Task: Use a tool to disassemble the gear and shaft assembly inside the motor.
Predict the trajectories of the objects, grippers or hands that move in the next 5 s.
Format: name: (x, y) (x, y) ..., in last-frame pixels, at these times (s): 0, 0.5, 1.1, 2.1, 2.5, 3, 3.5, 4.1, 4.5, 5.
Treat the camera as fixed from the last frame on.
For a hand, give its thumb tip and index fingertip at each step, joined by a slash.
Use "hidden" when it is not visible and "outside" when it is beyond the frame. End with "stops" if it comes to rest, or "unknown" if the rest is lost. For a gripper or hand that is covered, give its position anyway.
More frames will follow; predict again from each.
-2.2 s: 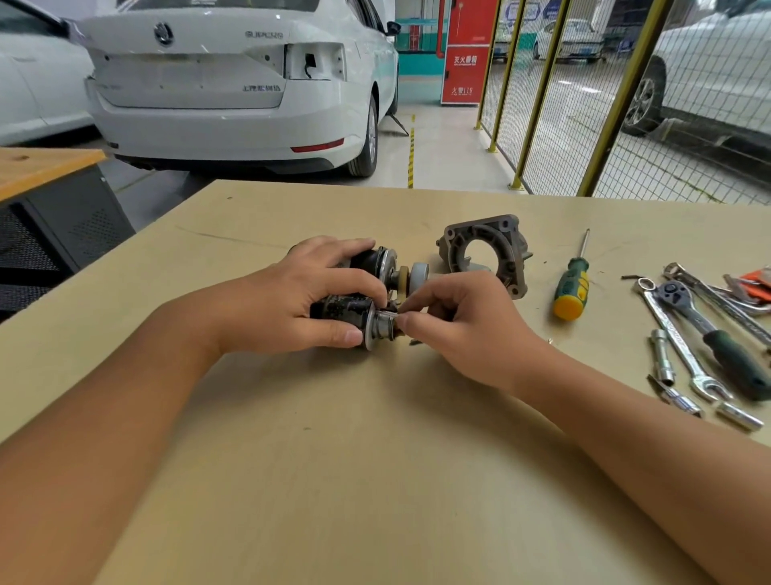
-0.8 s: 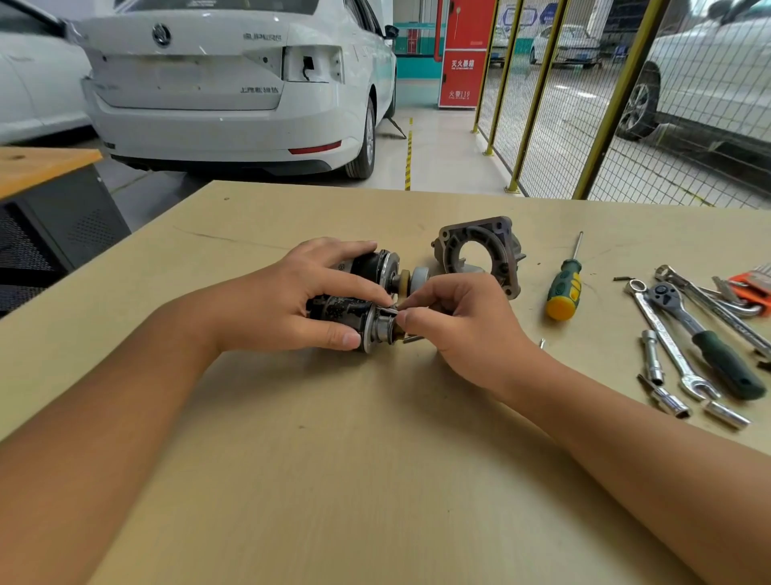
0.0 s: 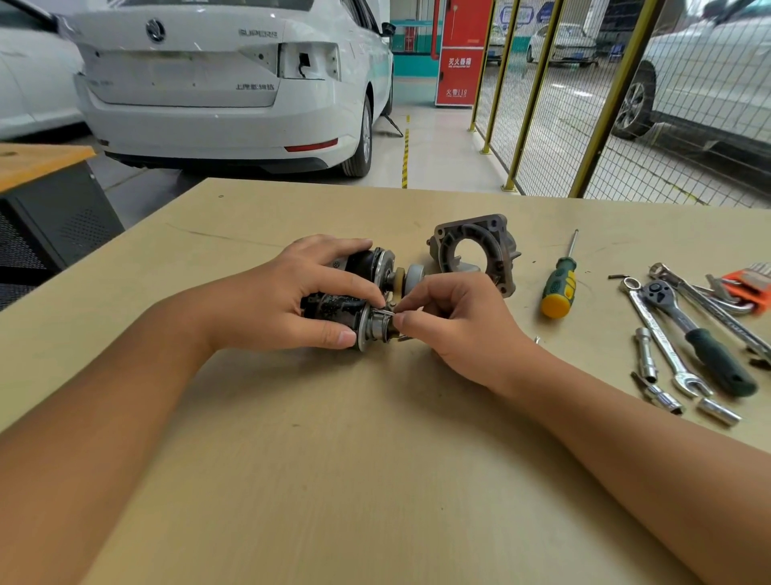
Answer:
silver L-shaped hex key: (417, 312) (416, 311) (425, 321) (436, 319) (431, 330) (427, 326) (426, 326) (431, 323) (431, 312) (430, 314)
left hand: (354, 339)/(389, 295) (355, 339)/(389, 296) (369, 336)/(389, 306) (381, 306)/(384, 313) (378, 307)/(378, 318) stops
right hand: (396, 316)/(395, 319) (397, 313)/(395, 316) (402, 315)/(394, 311) (463, 348)/(504, 343) (450, 349)/(482, 348) (443, 316)/(473, 362) (440, 332)/(471, 330) (446, 299)/(456, 356) (442, 345)/(474, 339) (441, 295)/(465, 365)

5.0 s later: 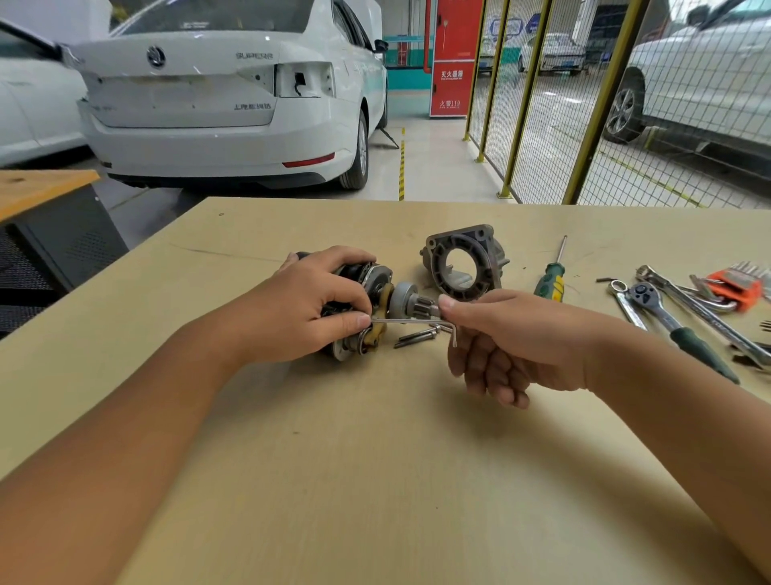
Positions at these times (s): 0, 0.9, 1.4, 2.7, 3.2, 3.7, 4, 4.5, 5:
black starter motor with gear shaft: (349, 308) (346, 306) (343, 305) (348, 295) (346, 285) (346, 290) (347, 299) stops
silver L-shaped hex key: (422, 321) (409, 340) (403, 347) (404, 333) (401, 324) stops
left hand: (367, 316)/(369, 328) (362, 320)/(363, 328) (361, 319)/(361, 325) (353, 308)/(364, 255) (362, 290)/(365, 249) (359, 308)/(351, 252) (360, 369)/(362, 254) (371, 371)/(363, 251) (372, 367)/(364, 253)
right hand: (431, 303)/(457, 369) (418, 348)/(453, 377) (405, 356)/(435, 355) (414, 335)/(428, 337) (414, 322)/(423, 329) (414, 330)/(429, 339) (424, 333)/(434, 340) (408, 323)/(414, 330) (411, 319)/(419, 331)

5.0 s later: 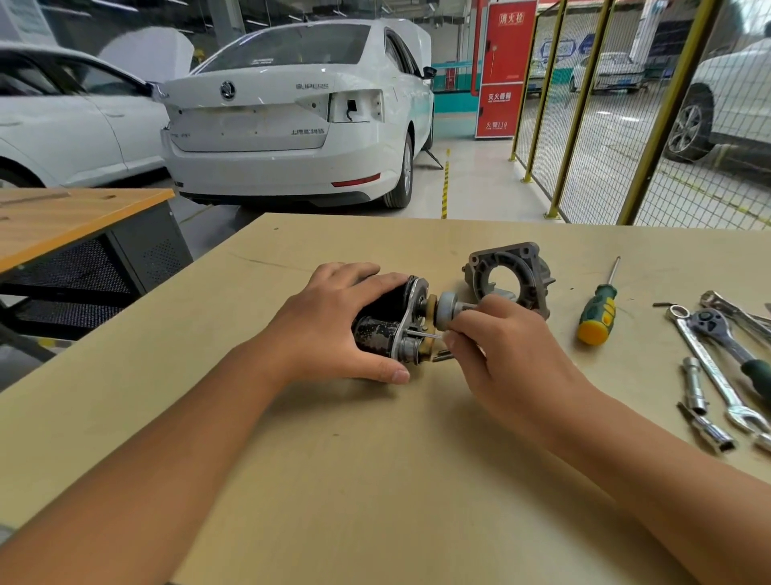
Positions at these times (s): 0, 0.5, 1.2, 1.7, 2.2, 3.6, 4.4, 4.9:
left hand: (411, 376)/(407, 266) (410, 373)/(406, 267) (431, 359)/(425, 265) (419, 354)/(426, 272) (425, 366)/(429, 324) (420, 369)/(430, 300) (410, 365)/(421, 322) (410, 363)/(420, 322)
right hand: (452, 332)/(458, 345) (452, 344)/(460, 345) (460, 350)/(467, 343) (457, 334)/(463, 335) (458, 337)/(472, 335) (442, 348)/(460, 351) (448, 338)/(456, 352) (451, 339)/(453, 342)

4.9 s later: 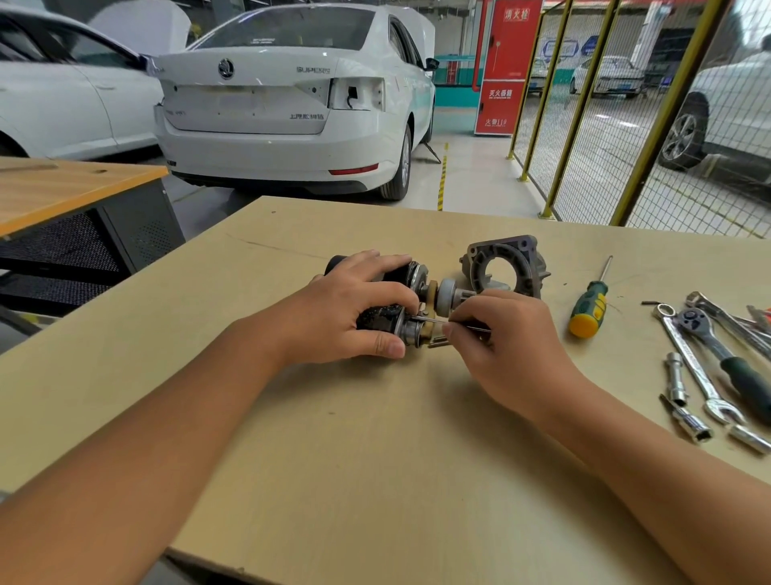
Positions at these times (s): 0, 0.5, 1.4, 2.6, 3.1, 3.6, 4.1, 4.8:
silver L-shaped hex key: (451, 322) (442, 337) (452, 323) (440, 321) stops
right hand: (449, 326)/(450, 329) (431, 338)/(438, 338) (443, 324)/(448, 332) (443, 318)/(455, 331) (444, 319)/(452, 331) (445, 323)/(448, 328) (453, 316)/(458, 318) (450, 317)/(460, 326)

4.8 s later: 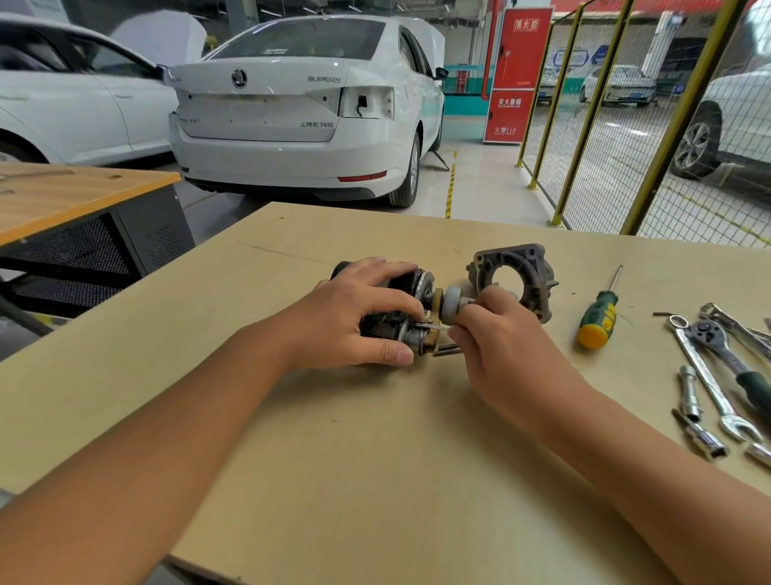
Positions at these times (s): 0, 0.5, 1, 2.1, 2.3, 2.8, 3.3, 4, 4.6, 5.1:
left hand: (414, 355)/(427, 316) (414, 355)/(428, 317) (414, 357)/(429, 316) (415, 356)/(428, 317) (415, 355)/(427, 316) (416, 355)/(428, 318) (419, 328)/(425, 318) (417, 317)/(425, 323) (376, 278)/(350, 230) (390, 293)/(376, 256)

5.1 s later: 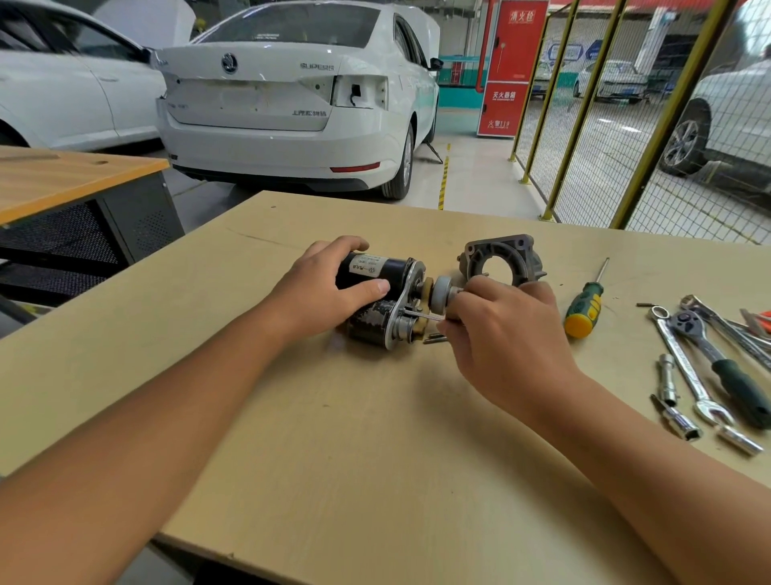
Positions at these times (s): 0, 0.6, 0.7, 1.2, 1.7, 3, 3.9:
left hand: (382, 281)/(368, 245) (401, 300)/(412, 300) (403, 306)/(412, 309) (408, 306)/(410, 307) (408, 307)/(412, 306) (382, 280)/(369, 238) (392, 282)/(378, 246)

